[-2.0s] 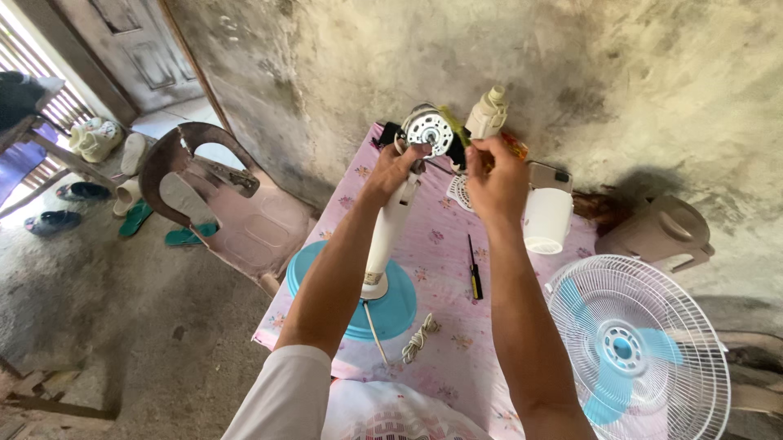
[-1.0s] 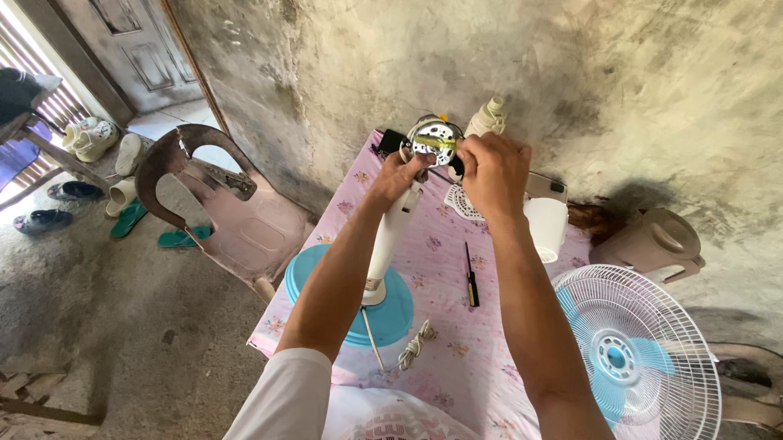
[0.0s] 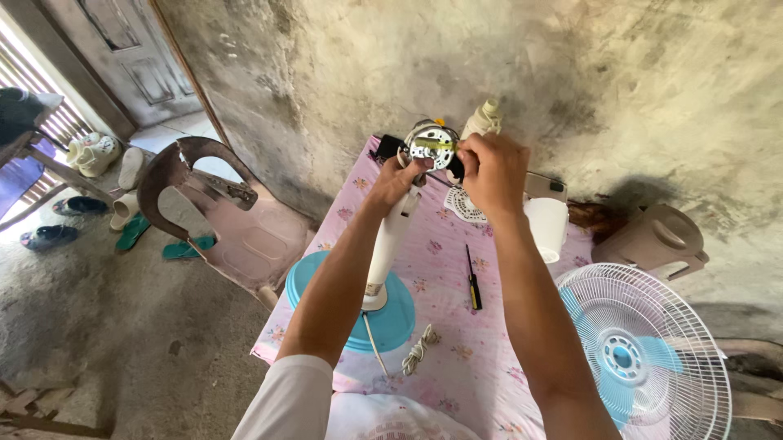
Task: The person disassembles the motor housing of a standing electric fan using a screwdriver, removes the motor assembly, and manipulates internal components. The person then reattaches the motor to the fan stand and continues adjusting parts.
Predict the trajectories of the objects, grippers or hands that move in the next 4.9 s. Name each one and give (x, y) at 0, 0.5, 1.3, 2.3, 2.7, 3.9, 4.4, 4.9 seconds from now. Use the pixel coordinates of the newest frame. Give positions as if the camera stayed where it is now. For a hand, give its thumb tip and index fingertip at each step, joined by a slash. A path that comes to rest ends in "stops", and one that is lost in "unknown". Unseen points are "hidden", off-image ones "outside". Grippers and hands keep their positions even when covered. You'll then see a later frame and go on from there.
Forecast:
yellow-green toothbrush: (440, 144) (437, 146) (458, 127) (443, 182) (442, 180) (422, 168) (436, 163) (442, 166)
left hand: (429, 163)/(425, 166) (432, 166)/(428, 166) (418, 154)/(421, 160) (393, 136)/(416, 151) (392, 135)/(420, 163) (387, 134)/(409, 142) (384, 130)/(394, 131) (383, 140)/(404, 154)
right hand: (463, 150)/(465, 151) (455, 153)/(458, 151) (470, 143)/(475, 133) (454, 200)/(457, 197) (452, 198)/(456, 190) (434, 180)/(436, 178) (449, 181)/(455, 183) (452, 181)/(458, 183)

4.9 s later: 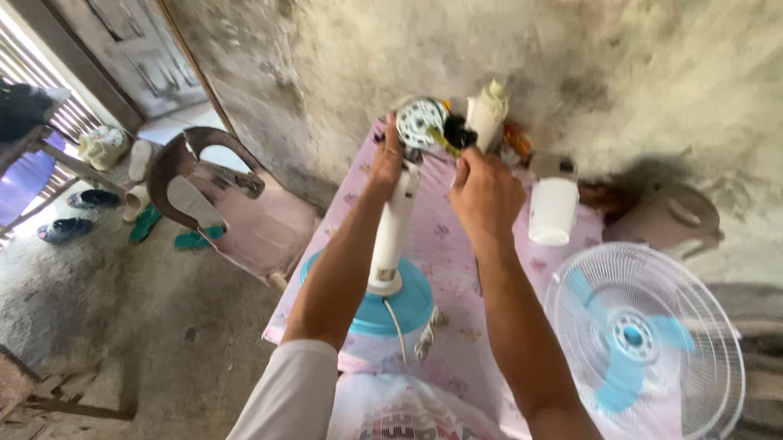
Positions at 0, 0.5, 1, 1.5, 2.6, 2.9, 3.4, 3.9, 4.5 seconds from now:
white and blue fan stand with exposed motor: (394, 220) (394, 219) (397, 218) (397, 220) (397, 223) (385, 283) (398, 230) (396, 224) (398, 214)
yellow-green toothbrush: (449, 145) (445, 145) (430, 151) (428, 147) (433, 148) hidden hidden hidden hidden
broken yellow toothbrush handle: hidden hidden hidden hidden hidden hidden (473, 187) (422, 247) (422, 247)
left hand: (388, 122)/(410, 137) (385, 114)/(417, 134) (387, 117)/(411, 140) (388, 117)/(412, 147) (398, 119)/(413, 157) (406, 133)/(400, 138) (397, 126)/(414, 137) (394, 122)/(413, 135) (391, 112)/(411, 117)
right hand: (460, 162)/(465, 163) (457, 161)/(461, 158) (442, 164)/(444, 156) (441, 164)/(444, 159) (451, 158)/(456, 151) (486, 158)/(496, 157) (474, 192)/(473, 191) (468, 195)/(471, 177) (381, 390)/(359, 364)

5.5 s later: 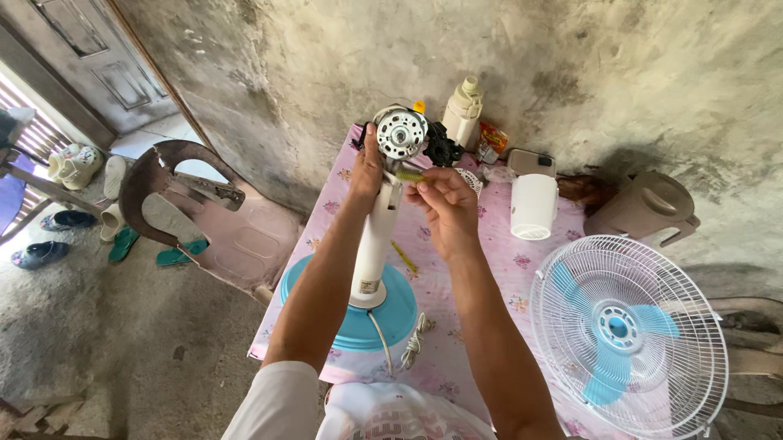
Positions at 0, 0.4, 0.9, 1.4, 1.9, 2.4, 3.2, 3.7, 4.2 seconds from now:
yellow-green toothbrush: (410, 176) (394, 161) (391, 156) (397, 155) (421, 165) (406, 159) (432, 155) (412, 146) (391, 167)
left hand: (370, 128)/(390, 145) (368, 131)/(389, 157) (370, 131)/(388, 162) (376, 137)/(390, 166) (369, 131)/(389, 164) (369, 132)/(391, 158) (370, 132)/(387, 162) stops
right hand: (424, 185)/(424, 174) (408, 167)/(407, 166) (394, 163)/(400, 171) (399, 163)/(409, 171) (426, 177)/(431, 184) (410, 168)/(416, 178) (439, 164)/(439, 172) (415, 160)/(415, 171) (402, 170)/(404, 179)

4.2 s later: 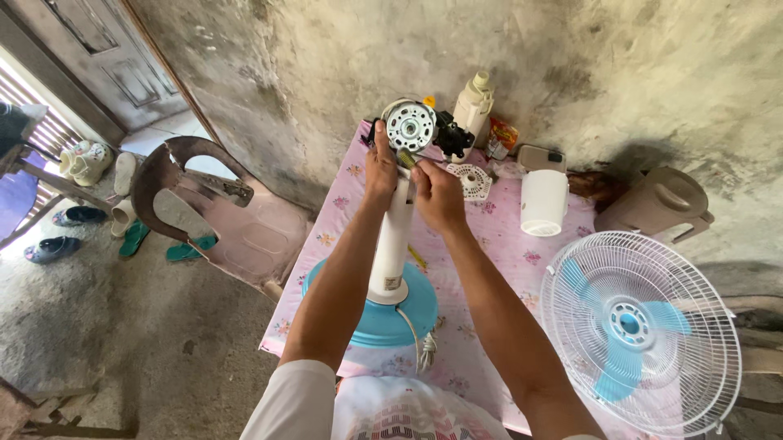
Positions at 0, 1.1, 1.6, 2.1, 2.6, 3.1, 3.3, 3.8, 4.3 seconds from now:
white and blue fan stand with exposed motor: (395, 226) (388, 227) (384, 228) (388, 229) (387, 228) (382, 228) stops
yellow-green toothbrush: (407, 160) (417, 141) (406, 145) (408, 147) (410, 152) (426, 153) (423, 153) (410, 150) (379, 164)
left hand: (380, 124)/(400, 154) (376, 149)/(391, 153) (369, 147)/(385, 154) (372, 151)/(389, 154) (372, 151)/(390, 152) (367, 147)/(388, 147) (368, 149)/(389, 148) (368, 150)/(383, 152) (360, 151)/(373, 152)
right hand: (418, 163)/(421, 172) (417, 154)/(407, 165) (410, 157)/(408, 164) (411, 160)/(409, 169) (414, 162)/(406, 170) (430, 165)/(425, 173) (424, 167)/(419, 177) (410, 162)/(403, 171) (387, 171)/(389, 186)

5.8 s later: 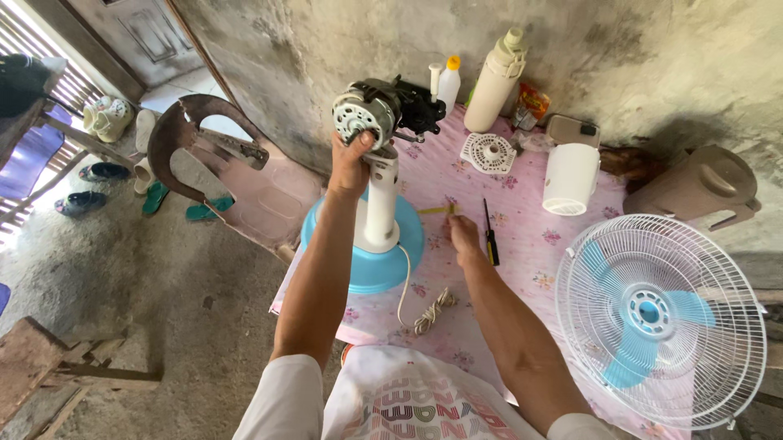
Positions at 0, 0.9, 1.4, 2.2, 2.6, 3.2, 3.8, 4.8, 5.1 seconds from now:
yellow-green toothbrush: (437, 210) (400, 133) (394, 123) (385, 139) (376, 145) (372, 152) (369, 158) (409, 135) (410, 136)
left hand: (368, 135)/(372, 116) (404, 138)/(359, 110) (404, 140)/(358, 113) (383, 150)/(351, 110) (380, 154)/(354, 102) (350, 105)/(376, 94) (349, 103)/(377, 103) (391, 133)/(363, 98) (394, 137)/(364, 100)
right hand: (450, 215)/(442, 221) (412, 144)/(408, 152) (399, 136)/(404, 155) (393, 144)/(404, 164) (387, 152)/(390, 151) (381, 160)/(388, 159) (376, 163)/(380, 162) (420, 137)/(413, 127) (420, 136)/(415, 128)

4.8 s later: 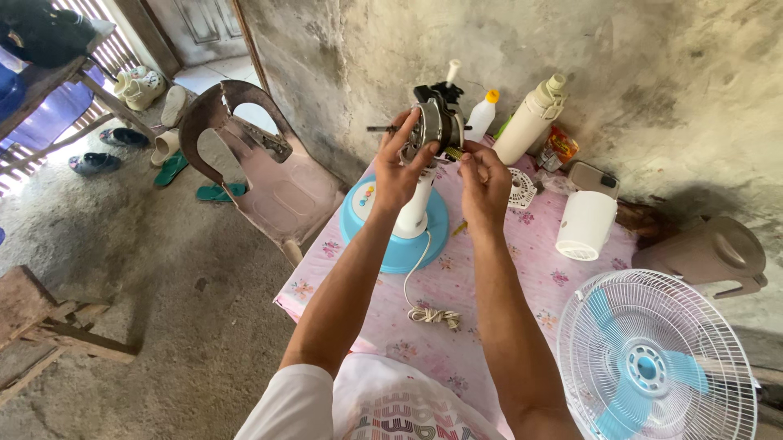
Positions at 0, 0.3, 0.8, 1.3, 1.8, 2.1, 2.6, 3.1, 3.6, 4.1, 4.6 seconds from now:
yellow-green toothbrush: (454, 153) (455, 154) (453, 155) (453, 155) (451, 157) (452, 157) (450, 157) (451, 158) (466, 142) (461, 139) (451, 146)
right hand: (465, 157)/(459, 147) (465, 156)/(461, 148) (465, 158)/(460, 148) (464, 157)/(459, 148) (463, 157)/(459, 148) (463, 157)/(459, 148) (462, 157)/(457, 149) (464, 156)/(457, 152) (484, 146)/(471, 151) (473, 148)/(467, 139) (456, 158)/(454, 152)

